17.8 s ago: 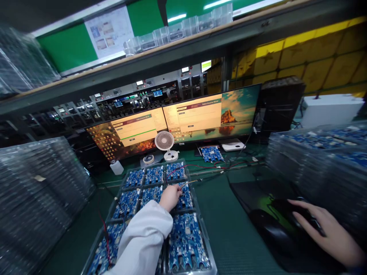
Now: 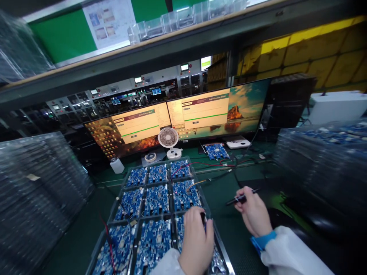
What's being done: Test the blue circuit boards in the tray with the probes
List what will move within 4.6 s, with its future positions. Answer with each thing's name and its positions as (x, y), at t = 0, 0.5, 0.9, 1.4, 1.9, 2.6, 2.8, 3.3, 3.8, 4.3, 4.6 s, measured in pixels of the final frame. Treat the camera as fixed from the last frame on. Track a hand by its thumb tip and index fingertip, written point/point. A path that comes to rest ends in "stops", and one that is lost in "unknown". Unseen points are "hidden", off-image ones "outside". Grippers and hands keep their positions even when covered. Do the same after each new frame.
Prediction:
black marker pen: (242, 198) (208, 189) (200, 188) (199, 190) (199, 190) (214, 193) (215, 196) (233, 233) (242, 204) (233, 205) (231, 207)
black marker cap: (203, 218) hidden hidden hidden hidden (190, 208) (195, 212) (215, 245) hidden hidden hidden
red and black probe cable: (185, 166) (185, 166) (185, 166) (185, 166) (185, 166) (185, 166) (185, 166) (185, 166) (185, 166) (185, 168) (191, 176)
left hand: (206, 220)/(206, 214) (196, 224)/(193, 209) (199, 224)/(195, 212) (199, 225)/(196, 214) (201, 227)/(197, 215) (194, 205)/(196, 208) (200, 211)/(202, 213) (220, 257)/(222, 253) (178, 195)/(184, 192) (173, 183)/(174, 179) (182, 187)/(183, 186)
right hand: (246, 185)/(241, 193) (200, 187)/(201, 188) (194, 187)/(195, 189) (193, 188)/(194, 190) (192, 188)/(195, 192) (205, 189)/(209, 195) (206, 194)/(211, 199) (224, 245)/(222, 244) (242, 198)/(243, 200) (233, 200)/(233, 202) (229, 202)/(229, 204)

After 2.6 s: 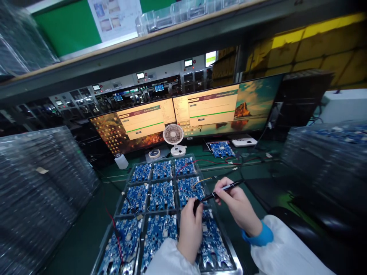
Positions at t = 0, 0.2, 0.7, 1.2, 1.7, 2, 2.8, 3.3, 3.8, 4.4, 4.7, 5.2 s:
black marker pen: (222, 190) (223, 193) (243, 230) (250, 201) (240, 202) (238, 204) (243, 202) (218, 212) (224, 210) (241, 206) (240, 205) (235, 208)
black marker cap: (197, 204) (201, 208) (225, 241) hidden hidden hidden hidden hidden hidden hidden hidden hidden
yellow-tipped probe cable: (202, 181) (202, 181) (202, 181) (202, 181) (202, 181) (203, 180) (212, 203) (208, 195) (209, 194) (217, 209) (218, 210) (220, 213)
red and black probe cable: (189, 163) (189, 163) (189, 163) (189, 163) (190, 165) (196, 173) (202, 189) (197, 185) (198, 182) (205, 191) stops
left hand: (201, 202)/(203, 204) (207, 208)/(209, 210) (231, 253)/(230, 249) (184, 192)/(189, 188) (178, 180)/(178, 176) (187, 183)/(188, 183) (202, 218)/(204, 218) (200, 212)/(202, 212) (203, 212)/(205, 212) (208, 231)/(211, 228) stops
right hand: (214, 186)/(217, 192) (215, 191)/(219, 196) (236, 242)/(233, 241) (250, 196)/(250, 197) (241, 197)/(240, 200) (237, 199)/(236, 202) (236, 201)/(232, 202) (219, 230)/(213, 217) (223, 225)/(219, 213) (235, 209)/(235, 210) (234, 209)/(234, 209) (231, 212)/(230, 212)

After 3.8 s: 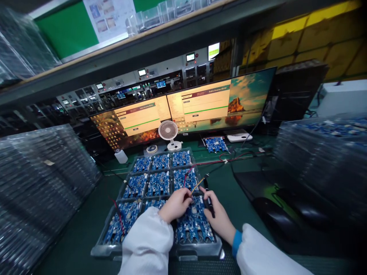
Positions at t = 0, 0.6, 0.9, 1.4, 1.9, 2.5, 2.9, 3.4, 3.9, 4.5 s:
black marker pen: (209, 199) (224, 196) (224, 195) (219, 197) (234, 206) (222, 207) (213, 228) (207, 230) (206, 228) (205, 227)
yellow-tipped probe cable: (197, 185) (202, 198) (203, 199) (203, 202) (206, 203) (203, 201) stops
red and black probe cable: (187, 174) (193, 182) (193, 181) (195, 182) (196, 181) (184, 185) (187, 181) (188, 186) stops
left hand: (191, 201)/(192, 201) (192, 217)/(196, 214) (192, 216)/(196, 215) (193, 217)/(197, 216) (192, 219)/(198, 218) (167, 194)/(171, 196) (174, 197)/(177, 198) stops
right hand: (207, 212)/(204, 202) (219, 198)/(219, 200) (218, 198)/(218, 199) (215, 201)/(214, 201) (231, 210)/(233, 218) (218, 207)/(214, 209) (209, 233)/(201, 232) (204, 239)/(200, 242) (204, 236)/(201, 241) (206, 232)/(202, 239)

